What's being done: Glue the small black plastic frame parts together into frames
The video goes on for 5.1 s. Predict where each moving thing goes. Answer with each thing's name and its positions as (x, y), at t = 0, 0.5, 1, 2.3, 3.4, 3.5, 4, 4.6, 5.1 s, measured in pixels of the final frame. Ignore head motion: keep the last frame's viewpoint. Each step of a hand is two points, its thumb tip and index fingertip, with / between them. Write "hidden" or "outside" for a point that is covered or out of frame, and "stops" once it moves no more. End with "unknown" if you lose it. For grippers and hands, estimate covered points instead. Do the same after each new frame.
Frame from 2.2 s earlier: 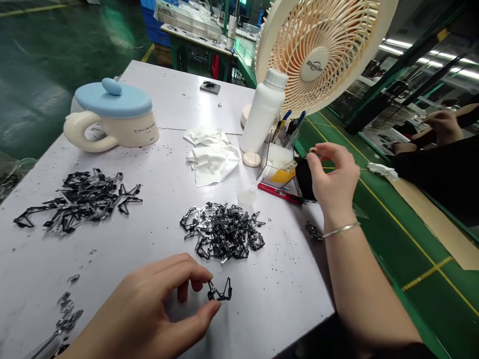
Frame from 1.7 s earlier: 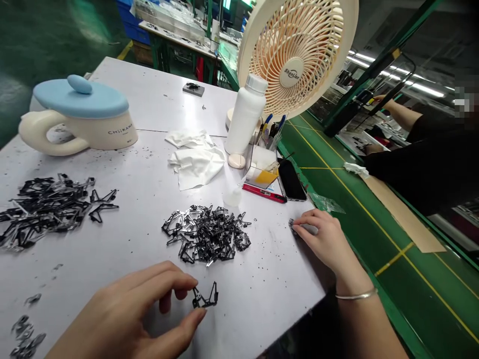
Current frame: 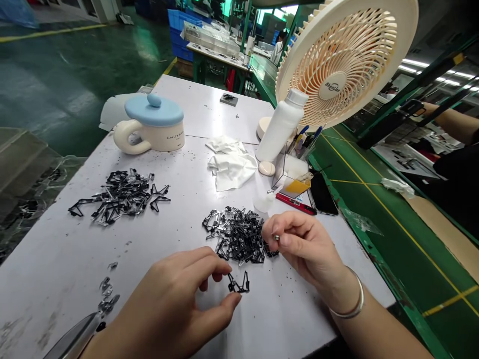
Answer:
small silvery insert piece: (277, 237) (276, 247) (274, 246) (244, 269) (243, 268) (244, 268) (244, 270) (253, 276) (255, 279)
left hand: (229, 291)/(227, 281) (230, 289)/(228, 277) (229, 286)/(230, 276) (224, 291)/(231, 273) (223, 290)/(230, 272) (223, 291)/(230, 272) (224, 289)/(230, 271) (222, 294)/(227, 270) (233, 282)/(237, 259)
right hand: (276, 242)/(276, 234) (277, 255)/(279, 241) (272, 258)/(275, 241) (246, 272)/(247, 266) (245, 272)/(246, 268) (244, 272)/(245, 268) (244, 274)/(247, 270) (251, 286)/(256, 269) (253, 291)/(255, 261)

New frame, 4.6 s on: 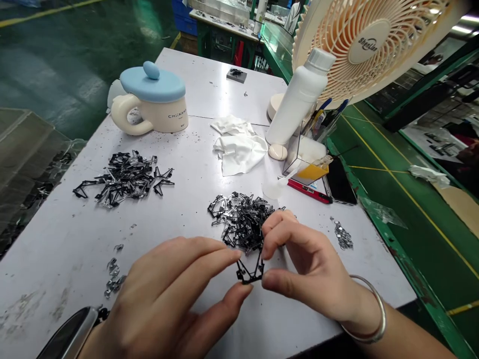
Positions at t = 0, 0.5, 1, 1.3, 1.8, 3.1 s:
black plastic frame part: (251, 271) (251, 272) (249, 286) (248, 285) (248, 286) (252, 291)
left hand: (227, 284)/(232, 260) (239, 272)/(244, 249) (251, 279)/(249, 289) (251, 279)/(244, 291) (253, 280)/(244, 290) (247, 285)/(245, 292)
right hand: (259, 278)/(265, 260) (262, 285)/(264, 252) (252, 296)/(256, 268) (251, 292)/(255, 272) (251, 293)/(255, 273) (263, 301)/(254, 283)

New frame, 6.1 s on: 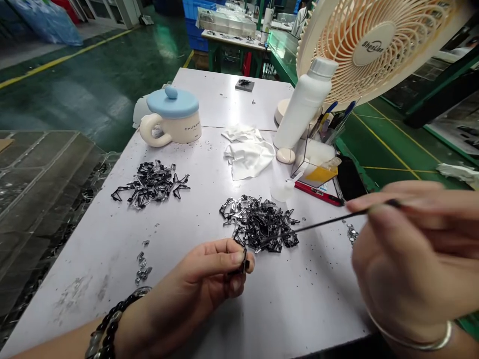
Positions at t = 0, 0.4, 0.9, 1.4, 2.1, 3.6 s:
black plastic frame part: (245, 260) (244, 261) (245, 260) (248, 262) (256, 272) hidden
thin black rod tool: hidden (296, 232) (349, 207) (384, 152) (353, 154) hidden
left hand: (246, 258)/(239, 268) (247, 258)/(241, 268) (245, 259)/(239, 273) (252, 258)/(245, 268) (259, 270)/(252, 273) (164, 190)/(167, 193)

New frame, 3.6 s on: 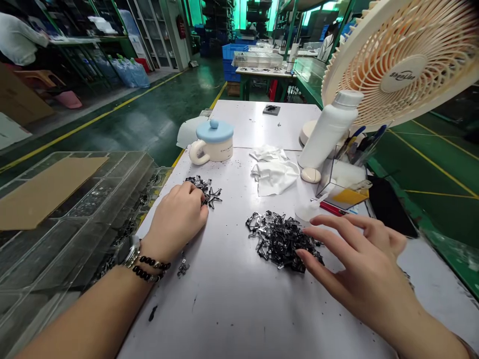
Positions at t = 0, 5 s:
translucent glue squeeze bottle: (307, 210) (352, 207)
right hand: (306, 247)/(306, 233) (366, 194)/(353, 213)

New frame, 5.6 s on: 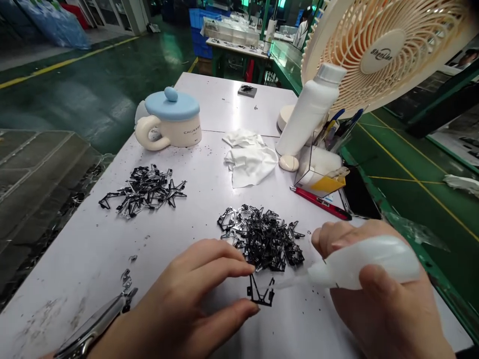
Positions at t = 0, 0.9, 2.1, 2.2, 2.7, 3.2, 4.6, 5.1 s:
black plastic frame part: (261, 292) (259, 294) (260, 287) (260, 287) (260, 288) (260, 288) outside hidden
translucent glue squeeze bottle: (364, 263) (356, 260) (376, 253) (376, 253) (382, 250) (354, 251) (291, 198) (284, 192)
left hand: (243, 299)/(254, 276) (241, 300)/(256, 275) (238, 293)/(252, 268) (238, 293)/(252, 269) (238, 294)/(252, 270) (240, 293)/(252, 271) outside/(282, 351) unknown
right hand: (369, 265)/(343, 254) (352, 264)/(336, 254) (373, 251)/(362, 257) (373, 251)/(364, 256) (384, 246)/(364, 245) (354, 251)/(343, 255) (286, 199)/(302, 183) (165, 278)/(156, 285)

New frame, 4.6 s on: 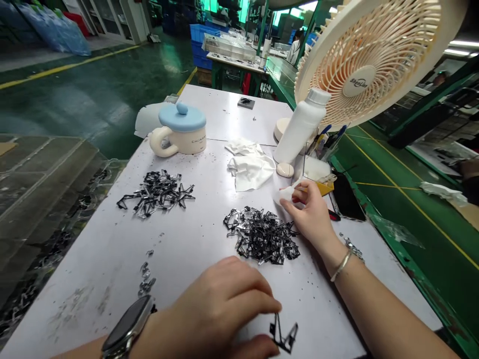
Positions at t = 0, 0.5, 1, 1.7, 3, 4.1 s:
black plastic frame part: (283, 335) hidden hidden (266, 289) (252, 269) (254, 270)
small silvery insert piece: hidden hidden hidden (281, 252) (255, 266) (256, 267)
right hand: (284, 201)/(297, 187) (184, 265)/(175, 272) (173, 247)/(170, 250) (282, 256)/(281, 245) (259, 268)/(257, 264) (260, 267)/(257, 268)

